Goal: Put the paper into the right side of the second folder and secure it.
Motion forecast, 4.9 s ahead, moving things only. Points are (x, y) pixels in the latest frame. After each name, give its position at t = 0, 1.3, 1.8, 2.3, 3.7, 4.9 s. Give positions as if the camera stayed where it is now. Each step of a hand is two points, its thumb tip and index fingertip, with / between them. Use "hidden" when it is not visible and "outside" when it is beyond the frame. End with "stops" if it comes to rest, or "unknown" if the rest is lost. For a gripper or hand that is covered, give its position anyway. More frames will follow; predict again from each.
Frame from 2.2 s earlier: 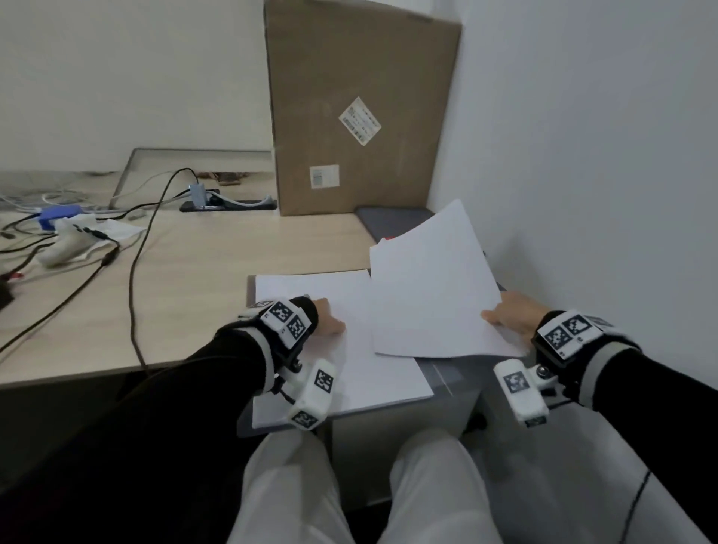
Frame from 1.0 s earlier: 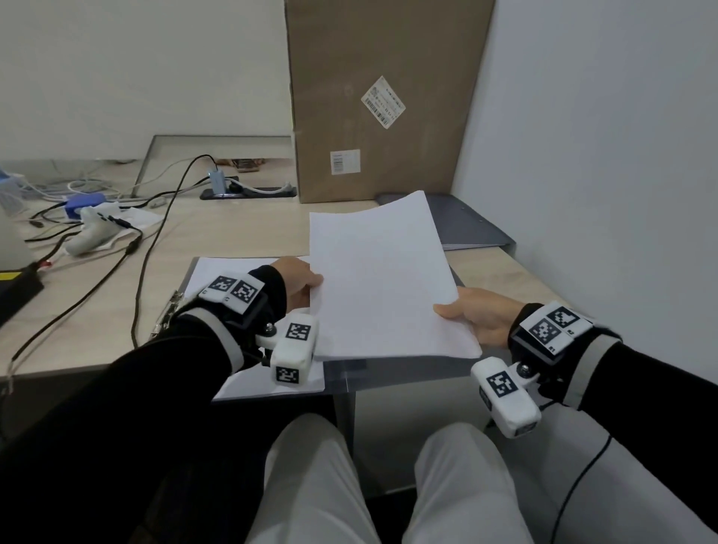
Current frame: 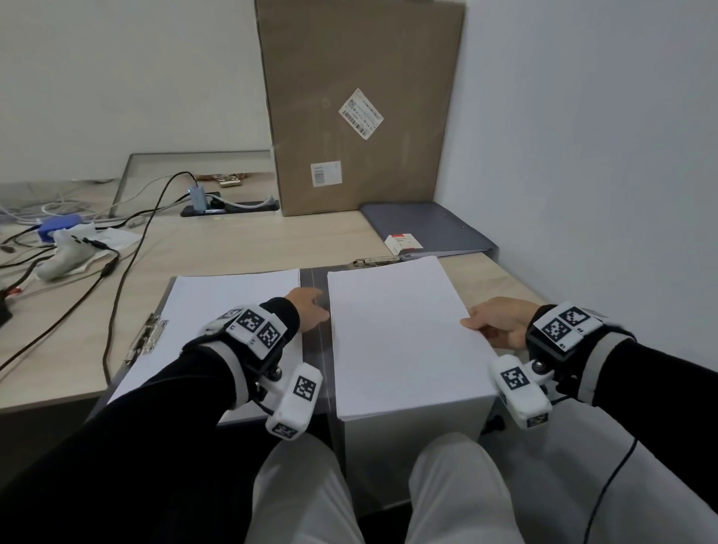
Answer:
left hand: (326, 312)/(317, 293) (308, 331)/(305, 303) (321, 323)/(309, 299) (365, 429)/(352, 337) (360, 418)/(338, 330) (385, 259)/(381, 247)
right hand: (464, 327)/(463, 328) (455, 328)/(455, 328) (443, 310)/(454, 322) (454, 379)/(452, 355) (456, 418)/(456, 325) (384, 310)/(403, 270)

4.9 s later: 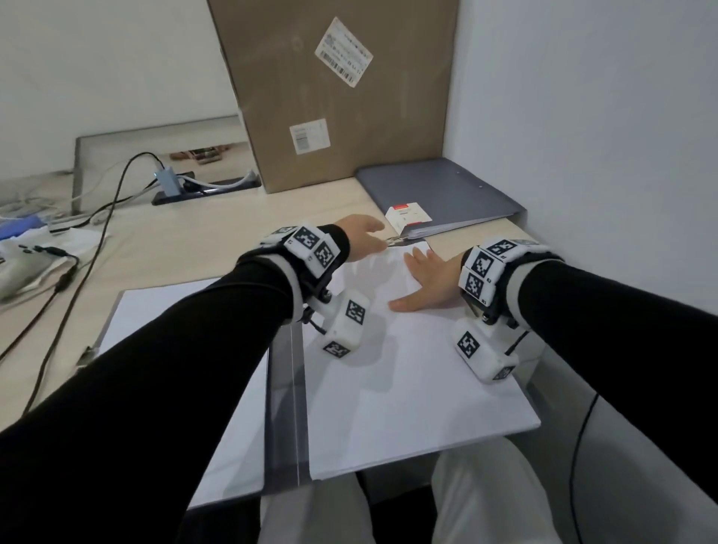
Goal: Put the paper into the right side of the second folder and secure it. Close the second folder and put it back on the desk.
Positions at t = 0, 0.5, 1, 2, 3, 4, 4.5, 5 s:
white paper sheets: (398, 353) (398, 353) (398, 353) (398, 353) (400, 310) (451, 275) (444, 266) hidden
gray clip folder: (285, 376) (285, 376) (285, 376) (285, 376) (282, 331) (353, 304) (352, 313) (337, 274)
left hand: (383, 244)/(378, 226) (394, 218)/(391, 218) (339, 240)/(332, 249) (313, 251)/(305, 257) (346, 347)/(328, 312) unknown
right hand: (387, 306)/(409, 252) (390, 307)/(409, 252) (388, 307)/(409, 254) (399, 268)/(420, 241) (486, 327)/(489, 300) (524, 269)/(526, 253) (515, 209)/(503, 210) (304, 173)/(317, 156)

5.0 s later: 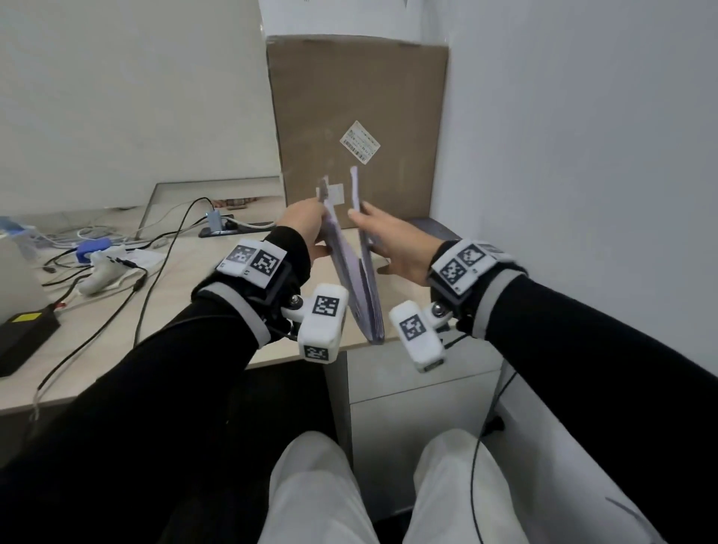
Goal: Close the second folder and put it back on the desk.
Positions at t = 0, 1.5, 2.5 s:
gray clip folder: (359, 269) (420, 234) (423, 241)
left hand: (331, 213)/(335, 211) (387, 260)/(385, 252) (405, 249)/(394, 259)
right hand: (349, 211)/(351, 205) (444, 240)/(446, 239) (450, 257)/(454, 259)

